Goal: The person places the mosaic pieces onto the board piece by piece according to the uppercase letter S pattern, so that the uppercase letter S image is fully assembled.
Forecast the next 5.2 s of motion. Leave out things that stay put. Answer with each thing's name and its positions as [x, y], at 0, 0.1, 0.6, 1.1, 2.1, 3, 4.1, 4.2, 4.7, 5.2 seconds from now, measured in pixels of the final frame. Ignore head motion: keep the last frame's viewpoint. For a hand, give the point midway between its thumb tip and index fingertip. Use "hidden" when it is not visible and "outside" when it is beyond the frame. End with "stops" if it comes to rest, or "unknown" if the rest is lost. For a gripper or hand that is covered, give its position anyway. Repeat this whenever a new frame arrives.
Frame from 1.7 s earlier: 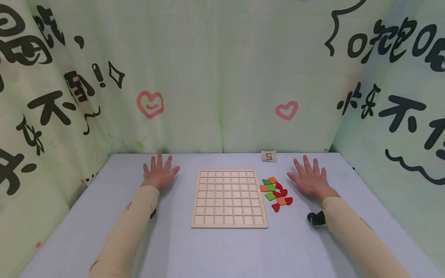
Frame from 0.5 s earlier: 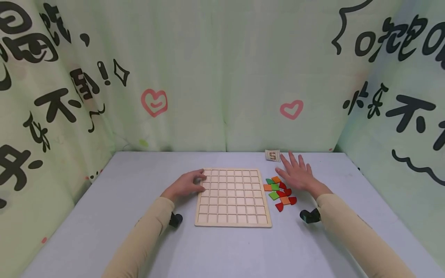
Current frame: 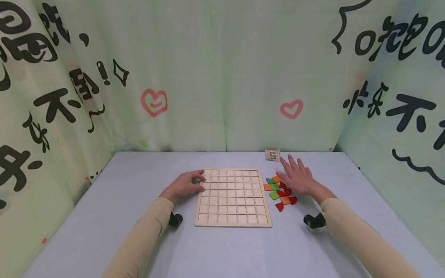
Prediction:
red quarter-circle mosaic piece: [282, 185] [282, 185] [282, 185] [282, 185] [282, 184] [282, 183] [283, 181] [283, 179] [275, 173] [261, 172]
right hand: [284, 166] [284, 167] [285, 175] [283, 177] [283, 179] [283, 181] [286, 181] [286, 180] [278, 174] [264, 172]

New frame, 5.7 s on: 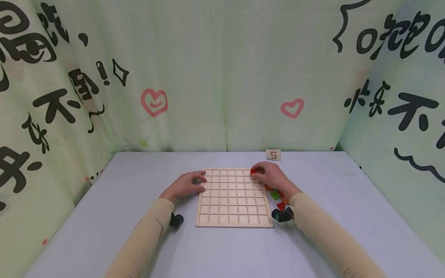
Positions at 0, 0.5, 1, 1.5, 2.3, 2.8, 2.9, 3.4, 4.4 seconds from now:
red quarter-circle mosaic piece: [253, 171] [248, 170] [246, 171] [241, 176] stops
right hand: [257, 172] [252, 170] [250, 170] [244, 176] [243, 178] [243, 178] [243, 178] [250, 172] [278, 174]

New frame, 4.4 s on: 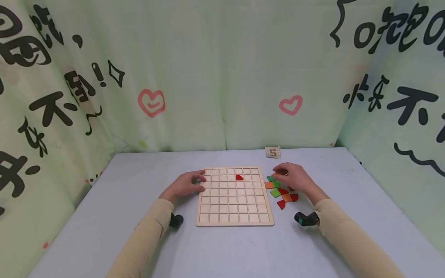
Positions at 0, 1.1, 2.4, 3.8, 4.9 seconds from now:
orange square mosaic piece: hidden [276, 175] [277, 175] [257, 173] [233, 177]
right hand: [278, 172] [280, 174] [280, 174] [261, 171] [237, 175]

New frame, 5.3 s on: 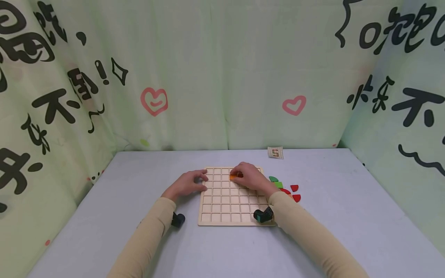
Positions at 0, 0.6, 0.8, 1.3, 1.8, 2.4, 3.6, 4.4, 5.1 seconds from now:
right hand: [237, 176] [238, 175] [238, 175] [238, 175] [238, 175] [238, 175] [294, 179] [297, 184] [295, 184]

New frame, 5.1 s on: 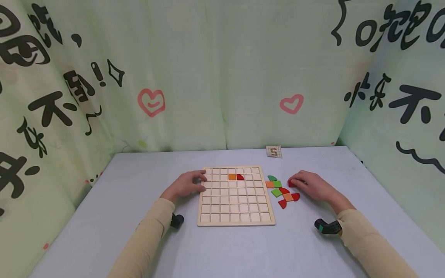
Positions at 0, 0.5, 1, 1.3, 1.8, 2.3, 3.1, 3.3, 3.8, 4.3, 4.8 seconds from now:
red quarter-circle mosaic piece: [291, 184] [289, 182] [288, 183] [287, 182] [287, 181] [284, 181] [245, 173] [236, 174] [225, 176] stops
right hand: [294, 183] [291, 182] [291, 182] [291, 181] [288, 181] [287, 179] [250, 173] [241, 173] [230, 175] stops

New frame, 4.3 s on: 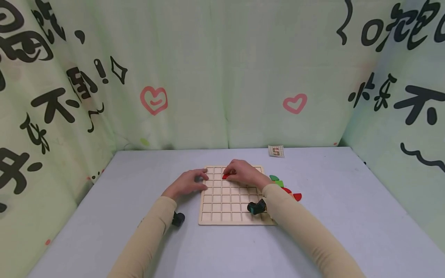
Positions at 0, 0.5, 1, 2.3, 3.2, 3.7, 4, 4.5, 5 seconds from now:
right hand: [231, 176] [231, 176] [231, 176] [231, 175] [232, 176] [247, 168] [265, 168] [284, 176] [288, 180]

